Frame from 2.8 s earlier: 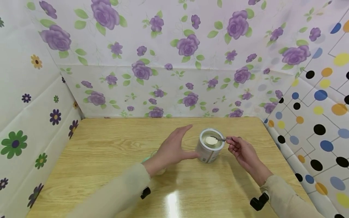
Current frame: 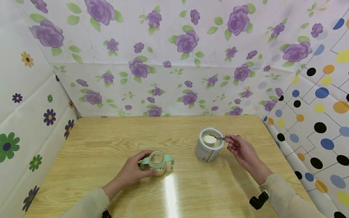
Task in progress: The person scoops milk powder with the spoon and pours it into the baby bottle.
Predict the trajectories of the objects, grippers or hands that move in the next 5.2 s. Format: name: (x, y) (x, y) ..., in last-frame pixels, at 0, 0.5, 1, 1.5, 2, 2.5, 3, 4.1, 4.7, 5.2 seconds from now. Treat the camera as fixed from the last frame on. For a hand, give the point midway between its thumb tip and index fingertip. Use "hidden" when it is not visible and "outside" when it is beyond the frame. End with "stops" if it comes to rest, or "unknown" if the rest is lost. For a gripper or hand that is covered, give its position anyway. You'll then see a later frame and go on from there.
dark brown spoon: (221, 139) (221, 131) (205, 126) (184, 131) (171, 142) (169, 146) (168, 147) (165, 156) (166, 155) (168, 151)
right hand: (226, 135) (227, 128) (211, 122) (190, 126) (177, 136) (173, 139) (171, 141) (163, 154) (165, 153) (169, 146)

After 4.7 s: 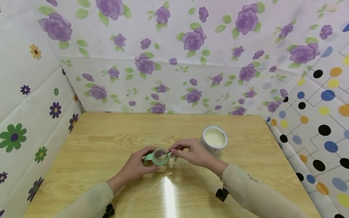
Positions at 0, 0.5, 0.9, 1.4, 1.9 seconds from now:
dark brown spoon: (170, 151) (171, 147) (193, 131) (226, 130) (224, 137)
right hand: (168, 150) (172, 143) (198, 127) (228, 125) (225, 132)

